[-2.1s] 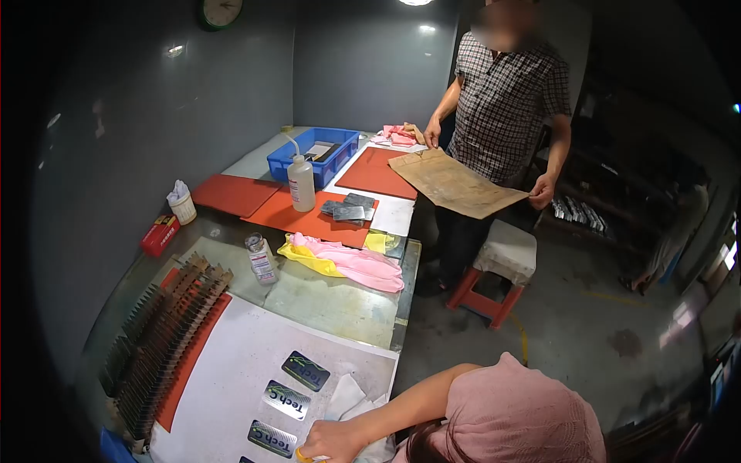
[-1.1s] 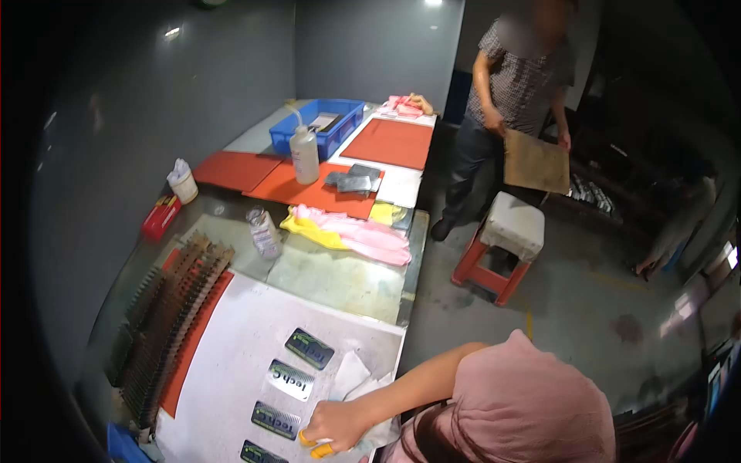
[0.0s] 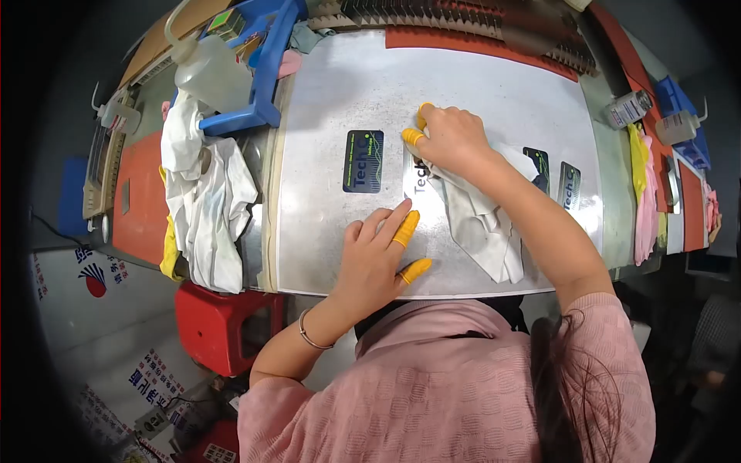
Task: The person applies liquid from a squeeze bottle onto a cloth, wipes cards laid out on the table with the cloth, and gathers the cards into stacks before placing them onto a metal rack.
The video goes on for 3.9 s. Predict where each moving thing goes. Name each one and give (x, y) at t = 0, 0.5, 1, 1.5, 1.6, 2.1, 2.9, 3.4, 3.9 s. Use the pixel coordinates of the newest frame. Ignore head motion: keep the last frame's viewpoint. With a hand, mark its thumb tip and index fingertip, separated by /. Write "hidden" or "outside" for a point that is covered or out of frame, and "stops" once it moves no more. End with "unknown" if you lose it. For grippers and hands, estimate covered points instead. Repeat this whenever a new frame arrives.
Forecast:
white wiping cloth: (480, 220) (474, 253) (448, 209) (436, 236) (439, 245) (535, 302) (601, 260) (604, 259) (612, 255)
shiny Tech C card: (485, 170) (485, 170) (485, 170) (485, 170) (485, 170) (485, 170) (487, 173) (500, 186) outside
left hand: (421, 264)/(410, 220) (398, 251)/(386, 212) (368, 244)/(351, 210) (354, 235)/(345, 202) (341, 233)/(336, 199) (344, 226)/(333, 192) (488, 213)/(503, 138) (504, 214)/(524, 150) (561, 7)/outside
right hand: (411, 137)/(427, 128) (409, 185)/(430, 178) (367, 140)/(382, 129) (353, 177)/(372, 166) (359, 189)/(375, 178) (489, 280)/(489, 266) (631, 195)/(624, 190) (627, 198)/(620, 197) (626, 200)/(621, 204)

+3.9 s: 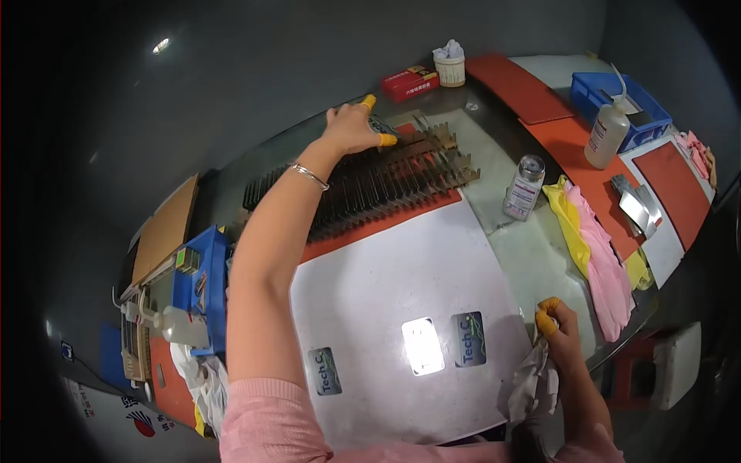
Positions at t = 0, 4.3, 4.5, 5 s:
white wiping cloth: (530, 384) (522, 384) (532, 380) (548, 366)
left hand: (389, 142)/(367, 114) (272, 338)/(266, 325) (256, 357)/(249, 345) (253, 355)/(247, 341)
right hand: (538, 315)/(538, 318) (521, 310)/(522, 300) (530, 308)/(524, 300) (553, 290)/(544, 284)

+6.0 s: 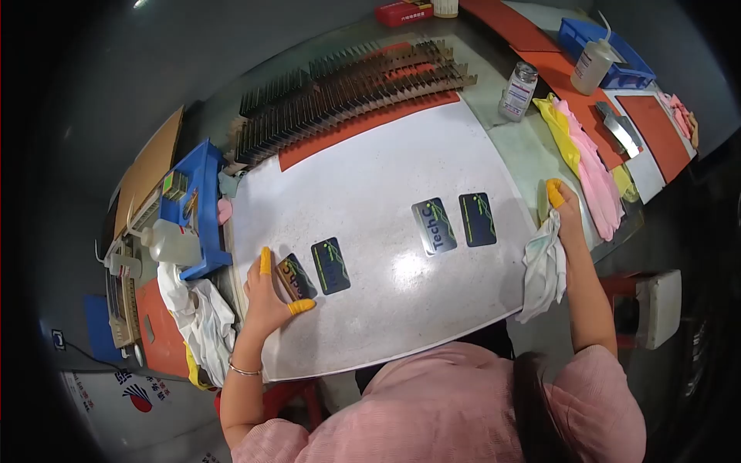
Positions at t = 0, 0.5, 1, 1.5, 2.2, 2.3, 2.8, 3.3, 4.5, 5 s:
white wiping cloth: (543, 266) (543, 263) (545, 261) (548, 250) (531, 274) (526, 273) (544, 263) stops
shiny Tech C card: (295, 278) (301, 284) (369, 34) (415, 44) hidden hidden hidden hidden hidden hidden
shiny Tech C card: (330, 265) (330, 265) (330, 265) (330, 265) (330, 265) (330, 265) (330, 265) (334, 271) (356, 241) (353, 241)
left hand: (311, 307)/(265, 252) (305, 299)/(276, 250) (382, 39)/(357, 20) (420, 55)/(408, 34) (420, 219)/(430, 164) (378, 258)/(391, 200) (322, 329)/(283, 269) (344, 299)/(319, 241) (369, 265)/(344, 206) (373, 264)/(342, 208)

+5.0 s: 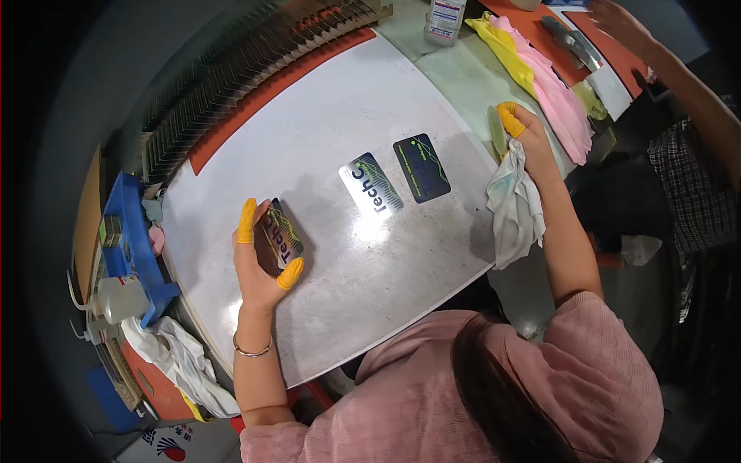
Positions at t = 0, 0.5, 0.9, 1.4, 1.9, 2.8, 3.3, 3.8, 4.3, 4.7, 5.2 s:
white wiping cloth: (514, 208) (513, 207) (513, 208) (512, 208) (516, 209) (515, 209) (514, 211) (515, 192) (512, 204) (511, 216) (512, 211)
shiny Tech C card: (280, 235) (287, 231) (288, 225) (281, 228) (272, 228) (271, 228) (199, 118) outside hidden hidden hidden
shiny Tech C card: (370, 186) (370, 186) (370, 186) (370, 186) (370, 186) (370, 186) (370, 186) (370, 186) (370, 186) (379, 196) (311, 130)
left hand: (307, 256)/(255, 202) (311, 254)/(262, 199) (310, 253)/(261, 198) (306, 250)/(254, 196) (299, 247)/(236, 200) (297, 247)/(233, 202) (224, 136)/(174, 86) (306, 2)/outside outside (390, 234)/(345, 167) (307, 153)/(273, 80)
right hand: (500, 115)/(491, 118) (501, 115)/(491, 116) (499, 114)/(490, 116) (502, 109)/(492, 114) (507, 111)/(493, 111) (506, 110)/(495, 113) (494, 120)/(492, 125) stops

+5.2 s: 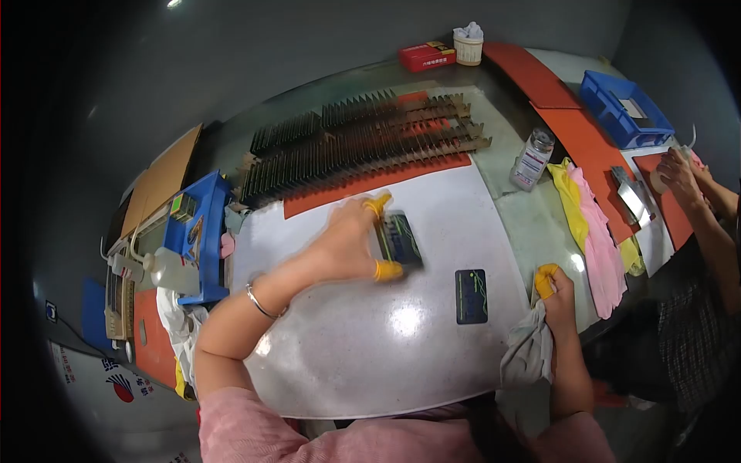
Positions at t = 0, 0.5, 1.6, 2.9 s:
shiny Tech C card: (399, 242) (413, 93) hidden hidden
shiny Tech C card: (471, 296) (471, 296) (477, 307) (363, 104)
left hand: (392, 262)/(384, 191) (411, 104)/(403, 86) (474, 323)/(477, 264) (376, 118)/(364, 87)

